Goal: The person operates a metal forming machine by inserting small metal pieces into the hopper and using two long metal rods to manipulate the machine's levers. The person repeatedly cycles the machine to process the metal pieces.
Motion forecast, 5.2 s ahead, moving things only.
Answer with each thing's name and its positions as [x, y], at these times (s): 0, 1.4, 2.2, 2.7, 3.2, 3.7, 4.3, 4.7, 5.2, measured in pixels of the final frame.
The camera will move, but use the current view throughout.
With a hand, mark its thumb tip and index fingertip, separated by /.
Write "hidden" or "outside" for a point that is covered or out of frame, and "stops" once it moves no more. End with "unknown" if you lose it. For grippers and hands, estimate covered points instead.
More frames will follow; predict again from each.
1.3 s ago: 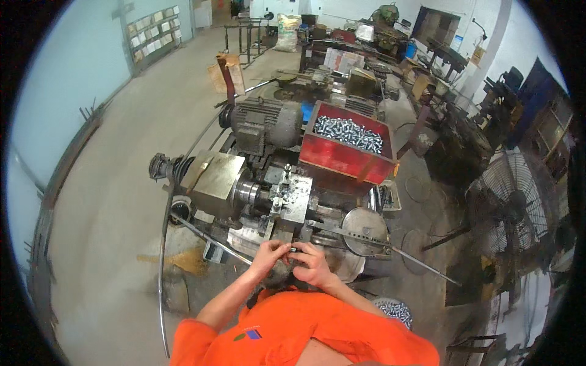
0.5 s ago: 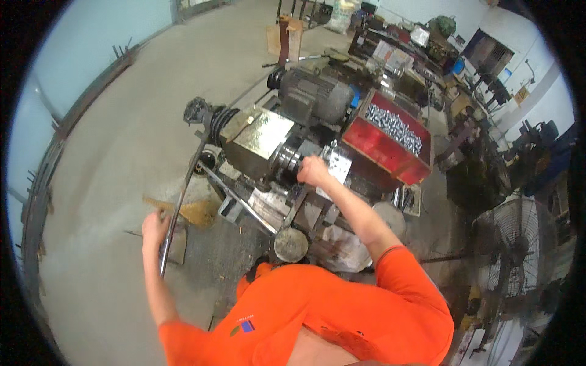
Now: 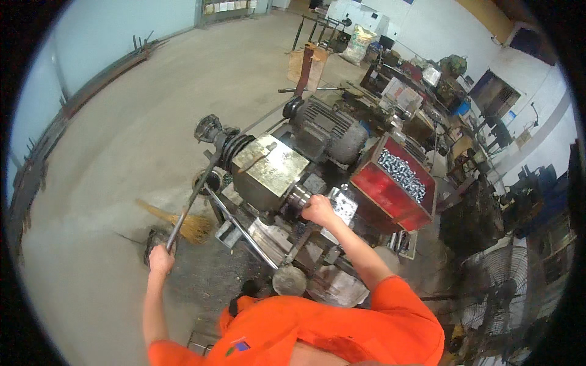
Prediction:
long curved steel lever: [194, 194] [182, 194] [182, 194] [182, 194] [182, 194] [182, 194] [182, 194] [174, 193] [183, 212]
perforated steel lever: hidden [408, 296] [378, 295] [384, 297] [401, 290] stops
steel tool slide block: [342, 209] [342, 209] [334, 216] [338, 222] [342, 217] stops
left hand: [171, 250]/[165, 252] [213, 226]/[206, 222] [225, 209]/[223, 206] [224, 216]/[217, 218] [217, 235]/[208, 230] [229, 249]/[224, 243] [161, 200]/[158, 197] [133, 234]/[132, 245] [153, 249]/[154, 264]
right hand: [307, 210]/[308, 208] [396, 305]/[404, 295] [346, 332]/[346, 332] [371, 335]/[376, 336] [368, 321]/[385, 309] [350, 342]/[353, 337] [315, 221]/[314, 215] [302, 217]/[304, 213] [310, 218]/[311, 216]

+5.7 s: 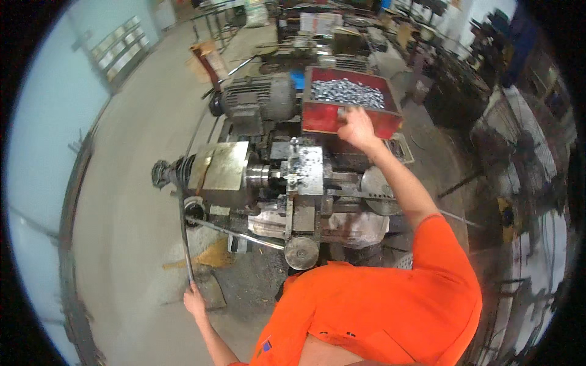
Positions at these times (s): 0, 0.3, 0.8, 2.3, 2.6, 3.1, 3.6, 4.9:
long curved steel lever: [182, 224] [189, 232] [189, 232] [189, 232] [189, 232] [184, 232] [188, 237] [167, 238]
perforated steel lever: [443, 211] [443, 211] [443, 211] [443, 211] [443, 211] hidden hidden [406, 196]
small metal piece: hidden hidden hidden [318, 221] [301, 226] [280, 172] [279, 171] [277, 178]
left hand: [193, 283]/[193, 288] [238, 224]/[238, 221] [243, 226]/[242, 224] [320, 223]/[314, 228] [298, 224]/[300, 233] [192, 267]/[187, 267] [203, 288]/[199, 291] [226, 245]/[226, 243]
right hand: [344, 130]/[340, 119] [353, 208]/[350, 193] [391, 287]/[395, 285] [326, 239]/[318, 229] [313, 242]/[303, 237] [284, 179]/[287, 175] [279, 176]/[282, 174] [410, 215]/[410, 203]

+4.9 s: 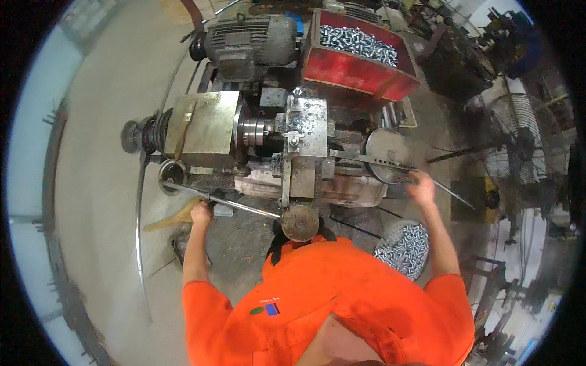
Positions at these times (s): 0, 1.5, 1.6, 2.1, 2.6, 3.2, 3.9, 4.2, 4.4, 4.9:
long curved steel lever: [139, 206] [139, 206] [139, 206] [139, 206] [139, 206] [139, 206] [161, 182] [169, 211] stops
perforated steel lever: [417, 172] [406, 185] [411, 179] [424, 176] stops
short chrome lever with round hub: [224, 202] [224, 202] [224, 202] [224, 202] [224, 202] [224, 202] [224, 202] [238, 207] [225, 202] [215, 194]
left hand: [209, 208]/[208, 205] [197, 208]/[200, 209] [204, 219]/[206, 221] [216, 209]/[209, 206] [222, 210]/[216, 205] [143, 261]/[141, 263] [189, 246]/[178, 245] [250, 186]/[245, 185] [241, 187]/[235, 184] [232, 184]/[229, 181]
right hand: [410, 187]/[411, 173] [416, 219]/[421, 219] [431, 203]/[436, 201] [385, 240]/[389, 231] [392, 227]/[393, 222] [270, 141]/[267, 135] [355, 102]/[354, 80] [346, 225]/[341, 213] [368, 253]/[369, 251] [384, 247]/[386, 247]

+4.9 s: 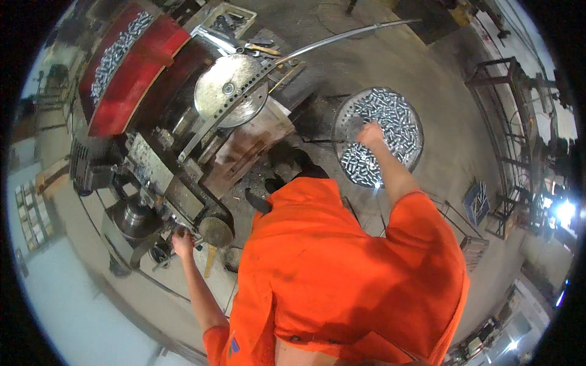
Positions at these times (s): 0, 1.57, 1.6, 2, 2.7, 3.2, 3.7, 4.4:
long curved steel lever: [160, 285] [160, 285] [160, 285] [160, 285] [175, 292] [171, 284] [157, 291] [165, 296]
small metal piece: hidden [193, 212] [195, 213] [183, 230] [146, 191] [145, 193] [145, 192] [141, 204]
left hand: [186, 228]/[184, 227] [193, 212]/[202, 207] [193, 213]/[202, 207] [181, 228]/[194, 225] [212, 309]/[208, 310] [218, 306]/[217, 308] [189, 312]/[183, 312] [197, 247]/[193, 247]
right hand: [361, 136]/[364, 134] [226, 226]/[208, 222] [225, 228]/[207, 224] [202, 233]/[192, 237] [151, 192]/[150, 189] [150, 196]/[151, 189] [156, 195]/[153, 191] [291, 74]/[277, 60]

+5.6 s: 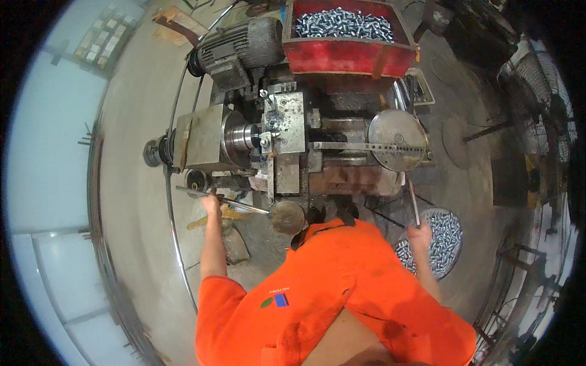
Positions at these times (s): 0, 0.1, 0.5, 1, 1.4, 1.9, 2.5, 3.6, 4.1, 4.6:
long curved steel lever: [170, 210] [170, 210] [170, 210] [170, 210] [170, 210] [168, 225] [185, 199] [194, 229] stops
perforated steel lever: [409, 178] [418, 173] [427, 153] stops
small metal piece: [253, 135] [253, 135] [253, 135] [253, 135] [253, 135] [237, 146] [270, 54] hidden hidden hidden
left hand: [213, 186]/[212, 190] [216, 184]/[218, 189] [218, 198]/[220, 199] [251, 200]/[246, 201] [249, 205]/[242, 203] [176, 280]/[180, 285] [207, 262]/[214, 269] [244, 187]/[244, 185] [253, 187]/[251, 185] [257, 183]/[258, 178]
right hand: [412, 227]/[418, 220] [434, 217]/[442, 210] [431, 181]/[447, 164] [404, 239]/[408, 232] [396, 181]/[396, 168] [245, 155]/[246, 149] [280, 83]/[268, 65] [420, 229]/[423, 223] [422, 223]/[424, 224] [404, 201]/[401, 200]

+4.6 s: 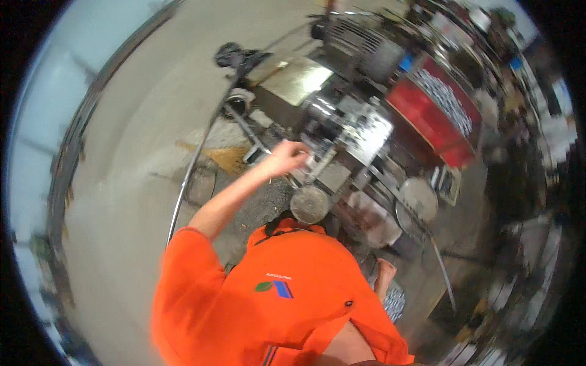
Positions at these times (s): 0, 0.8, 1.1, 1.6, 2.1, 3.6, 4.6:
long curved steel lever: [197, 156] [197, 156] [197, 156] [197, 156] [217, 124] [193, 111] [193, 111]
small metal piece: hidden [262, 193] [253, 199] [315, 155] [338, 122] [335, 117] [335, 117]
left hand: [306, 157]/[307, 154] [264, 194]/[262, 202] [254, 200]/[258, 212] [220, 157]/[219, 159] [206, 177]/[198, 168] [255, 167]/[253, 161] [235, 150]/[234, 143]
right hand: [382, 259]/[379, 257] [279, 204]/[267, 203] [272, 210]/[259, 211] [319, 176]/[316, 165] [338, 128]/[338, 126] [367, 199]/[368, 186] [433, 265]/[445, 253]

